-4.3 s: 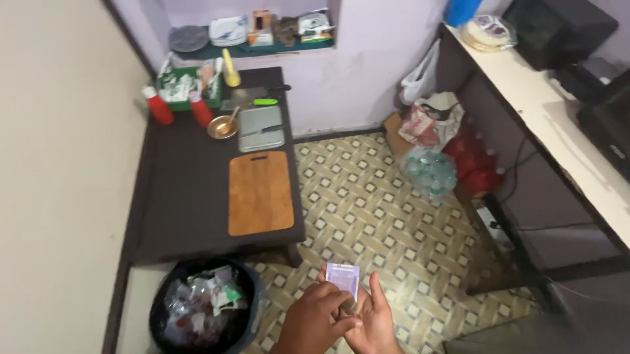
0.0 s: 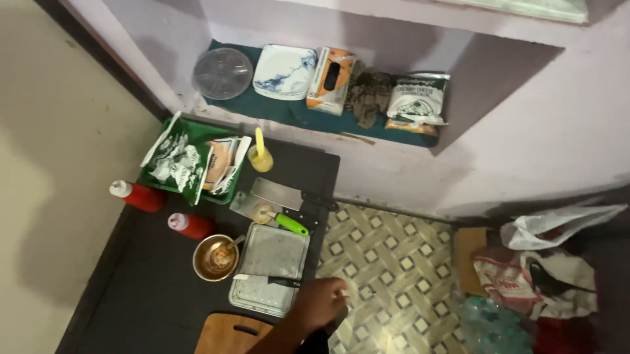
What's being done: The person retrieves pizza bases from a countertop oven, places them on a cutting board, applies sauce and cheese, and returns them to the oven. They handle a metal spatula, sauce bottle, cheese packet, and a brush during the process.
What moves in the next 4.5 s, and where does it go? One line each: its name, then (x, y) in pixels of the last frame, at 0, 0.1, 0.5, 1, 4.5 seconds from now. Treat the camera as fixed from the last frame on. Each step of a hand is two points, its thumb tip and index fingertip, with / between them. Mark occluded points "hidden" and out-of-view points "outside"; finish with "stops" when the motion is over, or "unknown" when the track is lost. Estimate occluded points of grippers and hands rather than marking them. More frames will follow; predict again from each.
broad steel cleaver with black handle: (250, 207) (250, 207) (250, 207) (249, 212) outside
left hand: (347, 300)/(345, 289) (320, 290)/(319, 286) (292, 280)/(288, 264) (296, 234)/(298, 226) outside

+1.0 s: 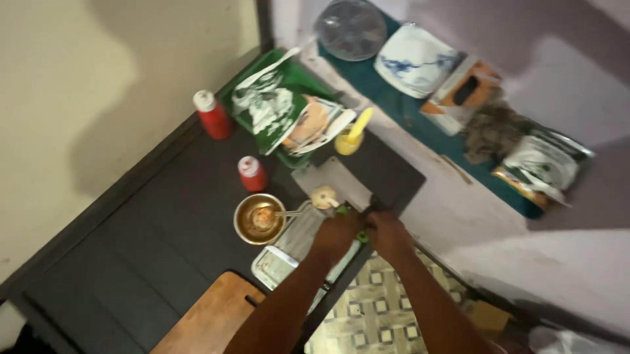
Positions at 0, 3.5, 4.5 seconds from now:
broad steel cleaver with black handle: (315, 184) outside outside
left hand: (352, 230)/(357, 223) outside outside
right hand: (371, 231)/(371, 221) outside outside

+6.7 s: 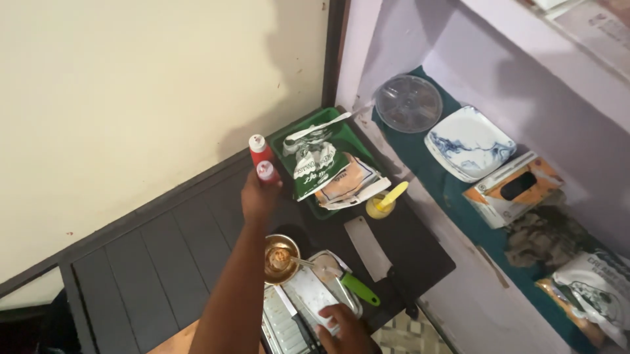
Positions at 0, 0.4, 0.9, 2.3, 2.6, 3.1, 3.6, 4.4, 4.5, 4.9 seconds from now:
small steel sauce bowl with spoon: (280, 259) (286, 254) hidden hidden hidden hidden (303, 241) stops
green-printed wrapping paper sheet: hidden hidden outside outside outside outside (423, 346) (404, 290) (398, 285) (344, 293)
white square plate with blue marbling: (471, 144) (471, 144) (471, 144) (471, 144) (471, 144) (471, 144) (471, 144) (472, 150) (472, 149) (452, 155)
left hand: (280, 185)/(265, 172) (264, 246)/(268, 252) (376, 242)/(372, 236) outside outside outside (411, 349)/(408, 343) (383, 297)/(377, 290) (378, 292)/(373, 286) (310, 302)/(325, 287)
right hand: (322, 325)/(325, 313) (314, 309)/(317, 303) (459, 312)/(461, 315) outside outside outside unknown

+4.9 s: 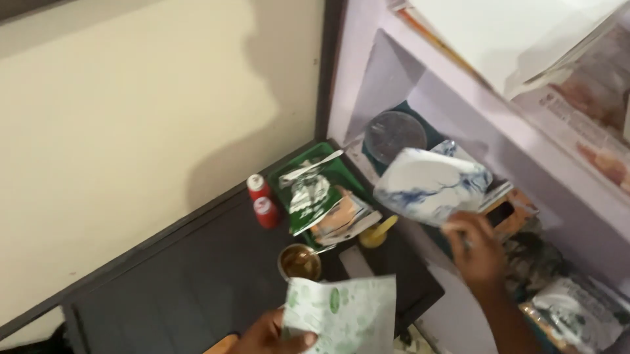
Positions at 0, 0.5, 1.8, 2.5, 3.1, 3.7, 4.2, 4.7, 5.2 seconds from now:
red squeeze bottle with stained pinkish cap: (266, 213) (266, 213) (266, 213) (261, 219) (246, 301) (240, 301) (230, 301) stops
red squeeze bottle with white cap: (258, 189) (258, 189) (258, 189) (258, 189) (258, 189) (258, 189) (261, 189) (157, 244) (153, 247)
green-printed wrapping paper sheet: (342, 316) (208, 311) (208, 285) stops
white square plate with blue marbling: (432, 186) (222, 298) (179, 260) hidden hidden hidden hidden hidden hidden
left hand: (311, 327)/(324, 311) (174, 296)/(187, 296) (218, 277)/(216, 256) (224, 308)/(231, 272) (220, 315)/(229, 276) (223, 295)/(222, 261) (190, 289)/(172, 271) (187, 279)/(168, 265) (184, 275)/(166, 268)
right hand: (451, 227)/(452, 224) outside/(227, 345) (238, 311)/(246, 315) (259, 225)/(273, 207) (246, 312)/(262, 289) (245, 313)/(265, 282) (253, 196)/(270, 172) (152, 254)/(150, 228) (141, 258)/(143, 229)

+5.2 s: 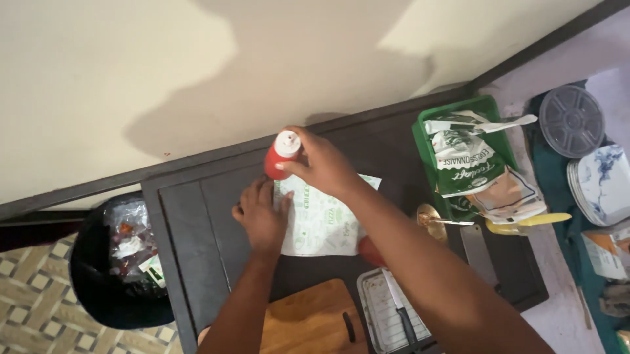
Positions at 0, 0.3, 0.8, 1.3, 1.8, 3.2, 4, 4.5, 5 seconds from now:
broad steel cleaver with black handle: (443, 307) (443, 307) (443, 307) (443, 307) (443, 307) hidden hidden outside outside
left hand: (289, 196)/(270, 181) (279, 184)/(272, 182) (278, 185)/(269, 180) (276, 206)/(260, 195) (282, 240)/(272, 224) unknown
right hand: (278, 166)/(284, 129) (271, 166)/(277, 129) (276, 184)/(274, 146) (307, 212)/(319, 169) (331, 348)/(338, 317) unknown

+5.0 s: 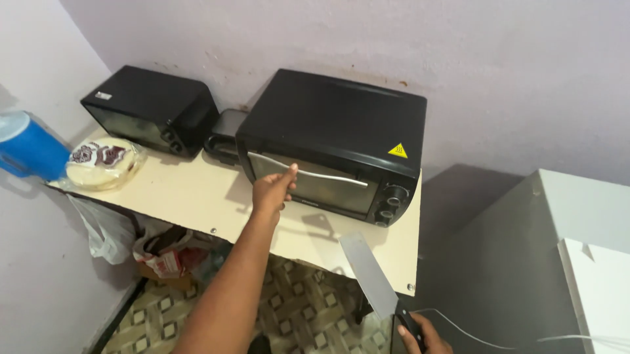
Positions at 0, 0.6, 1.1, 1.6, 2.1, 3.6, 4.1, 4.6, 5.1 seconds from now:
broad steel cleaver with black handle: (372, 279) (347, 278) (361, 290) (364, 265) (357, 272) (362, 292) (356, 288) (348, 287) (349, 290)
right hand: (402, 326)/(411, 316) (385, 321)/(394, 311) (396, 345)/(406, 336) (393, 323)/(401, 312) (388, 330)/(394, 316) (397, 343)/(404, 330) (393, 343)/(401, 329) (384, 341)/(394, 328) (384, 344)/(394, 330)

